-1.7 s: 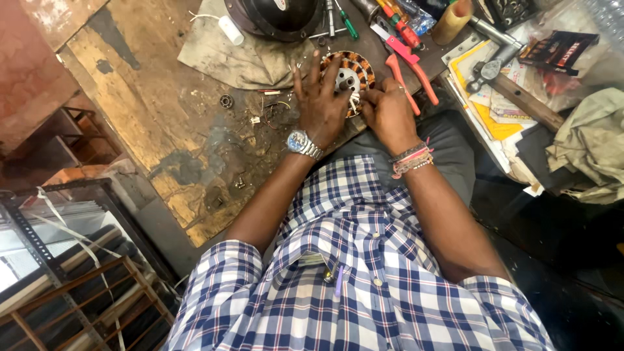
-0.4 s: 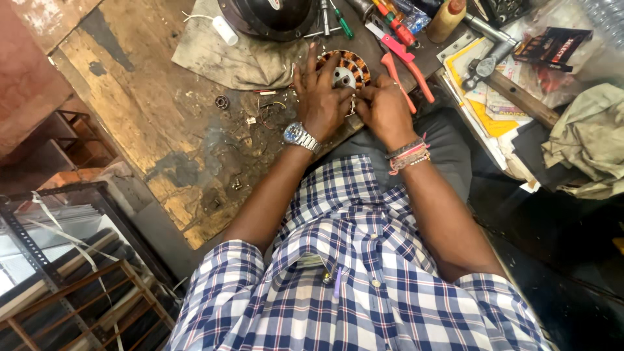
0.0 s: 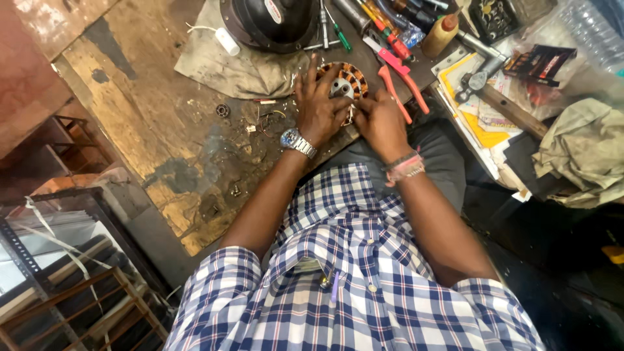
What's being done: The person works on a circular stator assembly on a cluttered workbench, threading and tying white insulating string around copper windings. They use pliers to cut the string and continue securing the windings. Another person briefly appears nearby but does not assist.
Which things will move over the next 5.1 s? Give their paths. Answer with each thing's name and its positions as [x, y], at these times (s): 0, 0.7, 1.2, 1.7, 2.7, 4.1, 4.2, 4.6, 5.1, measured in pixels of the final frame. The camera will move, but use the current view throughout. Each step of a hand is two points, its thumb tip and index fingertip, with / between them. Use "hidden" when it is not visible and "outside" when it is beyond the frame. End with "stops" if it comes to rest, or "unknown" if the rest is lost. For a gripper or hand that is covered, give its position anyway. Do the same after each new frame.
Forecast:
round stator with copper windings: [340, 93] [352, 92] [358, 94] [349, 83] stops
red and white plastic packet: hidden hidden hidden hidden hidden [383, 82] [381, 82] [370, 52] [257, 68]
left hand: [347, 111]/[348, 107] [349, 109]/[353, 102] [347, 110]/[349, 103] [331, 162]/[311, 113] [342, 180]/[334, 138] [357, 86]/[364, 89] [355, 79]/[360, 78] [343, 41]/[350, 42] [234, 68]/[232, 65]
right hand: [358, 115]/[357, 106] [403, 146]/[405, 138] [400, 143]/[400, 135] [401, 127]/[401, 123] [385, 112]/[393, 112] [426, 97]/[410, 96] [421, 98]/[408, 94] [396, 77]/[394, 67] [424, 80]/[419, 77]

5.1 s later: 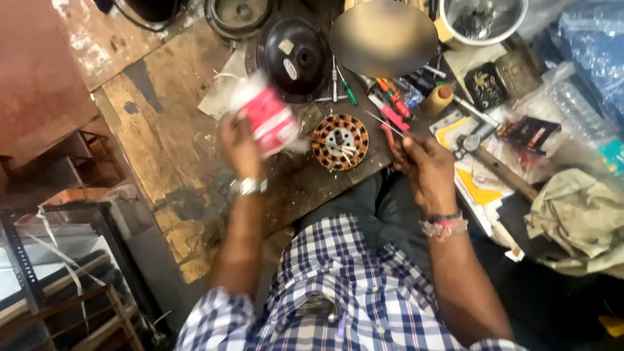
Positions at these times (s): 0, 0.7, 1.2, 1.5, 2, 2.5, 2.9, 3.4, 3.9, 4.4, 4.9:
red and white plastic packet: [265, 117] [253, 165] stops
thin metal needle: [386, 124] [351, 182] [357, 182] [370, 159] [350, 149] [358, 148] hidden hidden hidden [362, 182] [366, 175]
left hand: [245, 114]/[244, 111] [346, 179]/[348, 178] [355, 186]/[357, 183] [339, 167]/[337, 160] [342, 159]/[338, 153] [350, 160]/[347, 154] [352, 160]/[350, 154] [348, 161]/[353, 152] stops
right hand: [408, 140]/[404, 136] [365, 198]/[362, 191] [359, 200]/[364, 191] [370, 176]/[370, 172] [351, 153]/[352, 146] [361, 157]/[359, 151] [360, 162]/[358, 152] [360, 166]/[358, 157] [360, 166]/[358, 158] [366, 197]/[362, 189] [371, 186]/[370, 187]

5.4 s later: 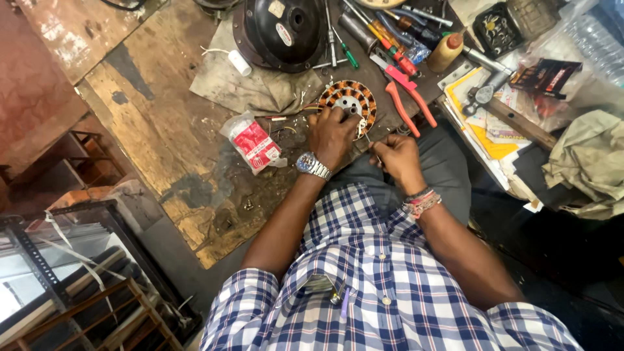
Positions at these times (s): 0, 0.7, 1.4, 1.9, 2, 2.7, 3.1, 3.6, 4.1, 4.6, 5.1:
right hand: [373, 143]/[374, 152] [364, 132]/[365, 139] [372, 144]/[369, 150] [376, 155]/[380, 159] [377, 155]/[381, 159] [378, 154]/[380, 159] [373, 147]/[374, 153] [366, 139]/[370, 147] [363, 141]/[362, 143] [362, 134]/[366, 135] [358, 111]/[345, 99]

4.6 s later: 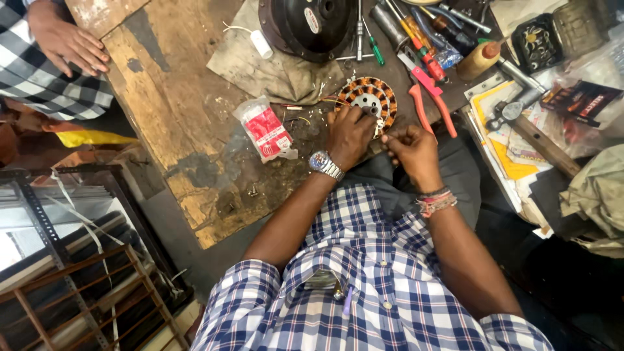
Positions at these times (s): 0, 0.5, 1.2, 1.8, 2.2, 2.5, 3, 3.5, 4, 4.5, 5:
right hand: [382, 136]/[386, 138] [381, 112]/[370, 98] [379, 113]/[370, 98] [377, 101]/[374, 94] [382, 126]/[389, 119] [389, 140]/[391, 132] [383, 130]/[386, 117] [382, 124]/[390, 113] [380, 120]/[394, 111] [383, 124]/[394, 114] [388, 144]/[388, 131]

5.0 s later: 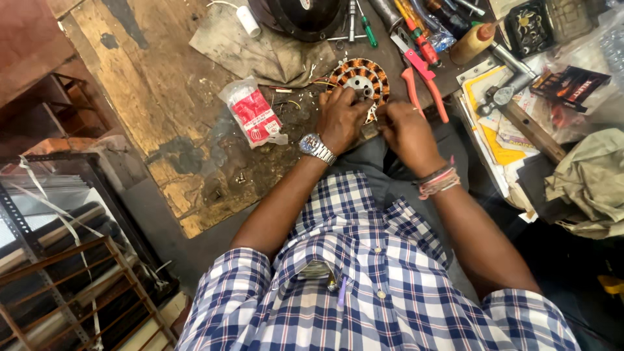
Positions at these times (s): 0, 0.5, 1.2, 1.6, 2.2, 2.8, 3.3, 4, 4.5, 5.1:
right hand: [381, 130]/[382, 116] [377, 125]/[380, 116] [375, 125]/[372, 128] [381, 123]/[380, 122] [381, 127]/[373, 119] [378, 122]/[378, 118] [380, 122]/[377, 111] [375, 120]/[379, 113] stops

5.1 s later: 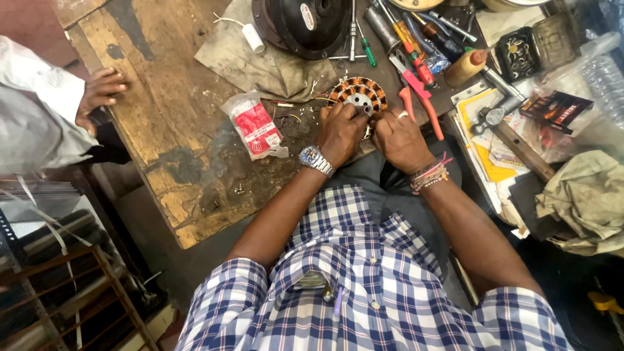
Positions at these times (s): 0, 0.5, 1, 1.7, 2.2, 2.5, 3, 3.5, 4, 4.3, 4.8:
left hand: [365, 125]/[368, 118] [364, 125]/[369, 118] [367, 127]/[368, 117] [368, 125]/[366, 119] [353, 146]/[342, 135] [352, 140]/[347, 131] [364, 142]/[359, 129] [361, 142]/[362, 124] [361, 141]/[360, 121] [362, 136]/[360, 122] [364, 125]/[361, 121]
right hand: [375, 131]/[377, 125] [380, 132]/[379, 123] [374, 129]/[377, 123] [389, 128]/[392, 121] [409, 173]/[409, 168] [407, 174]/[406, 168] [405, 174]/[404, 169] [401, 176]/[400, 171] [397, 174]/[395, 168] [374, 147]/[373, 136] [370, 145]/[370, 128]

